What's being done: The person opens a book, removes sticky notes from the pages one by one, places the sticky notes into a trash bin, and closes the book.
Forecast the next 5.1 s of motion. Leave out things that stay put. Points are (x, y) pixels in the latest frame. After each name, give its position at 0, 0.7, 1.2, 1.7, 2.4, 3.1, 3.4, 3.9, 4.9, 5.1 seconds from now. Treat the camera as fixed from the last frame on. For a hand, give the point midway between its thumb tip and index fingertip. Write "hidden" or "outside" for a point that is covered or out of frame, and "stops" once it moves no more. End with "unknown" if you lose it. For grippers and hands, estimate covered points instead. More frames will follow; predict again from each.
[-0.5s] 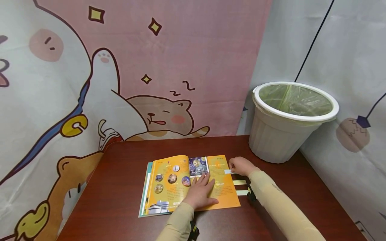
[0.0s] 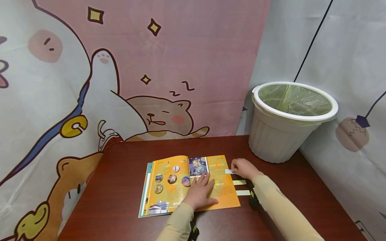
light blue sticky strip: (231, 171) (237, 169) (244, 148) (261, 116) (283, 82) (295, 86) hidden hidden hidden hidden
right hand: (235, 171) (241, 168) (250, 149) (269, 117) (293, 81) (303, 87) (298, 83) (288, 83) (248, 124) (242, 138)

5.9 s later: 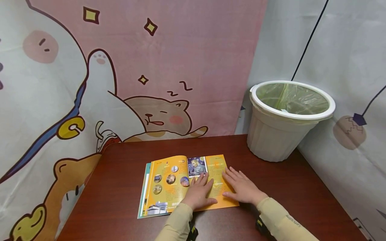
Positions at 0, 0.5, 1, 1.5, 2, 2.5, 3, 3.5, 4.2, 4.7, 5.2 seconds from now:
left hand: (217, 191) (216, 192) (190, 180) (170, 182) (170, 185) unknown

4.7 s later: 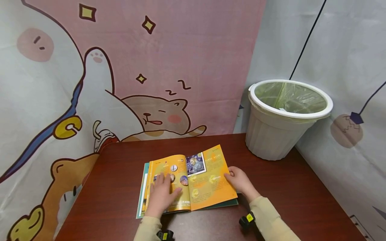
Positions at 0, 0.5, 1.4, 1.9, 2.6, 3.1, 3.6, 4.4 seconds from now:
left hand: (177, 183) (219, 192) (203, 183) (192, 181) (168, 195) (162, 203) (143, 195) (174, 182)
right hand: (227, 175) (223, 170) (210, 165) (206, 169) (188, 189) (185, 193) stops

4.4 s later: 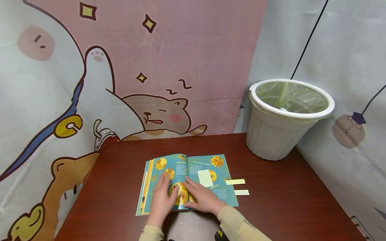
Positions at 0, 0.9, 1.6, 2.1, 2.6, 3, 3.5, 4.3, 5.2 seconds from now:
wide pale green sticky note: (205, 178) (205, 178) (205, 178) (205, 178) (202, 179) (200, 179) (202, 176) (205, 172) (230, 166)

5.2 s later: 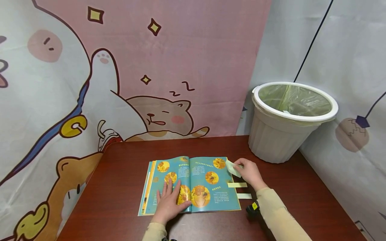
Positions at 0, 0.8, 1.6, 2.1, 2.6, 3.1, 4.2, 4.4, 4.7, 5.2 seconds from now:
wide pale green sticky note: (233, 168) (261, 123) (300, 77) (302, 75) (306, 87) hidden hidden hidden hidden hidden
right hand: (237, 167) (266, 122) (307, 73) (309, 72) (309, 85) (297, 83) (243, 132) (234, 153) (227, 170) (221, 187)

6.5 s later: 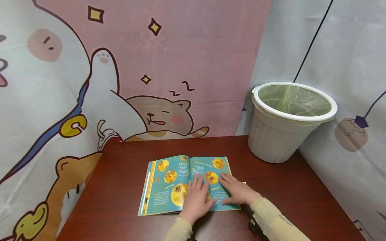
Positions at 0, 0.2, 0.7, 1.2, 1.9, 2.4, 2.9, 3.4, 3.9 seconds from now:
yellow sticky strip: (244, 183) (244, 183) (244, 183) (244, 183) (244, 183) (231, 183) (230, 184) (230, 183) (233, 184)
left hand: (214, 191) (219, 196) (219, 199) unknown

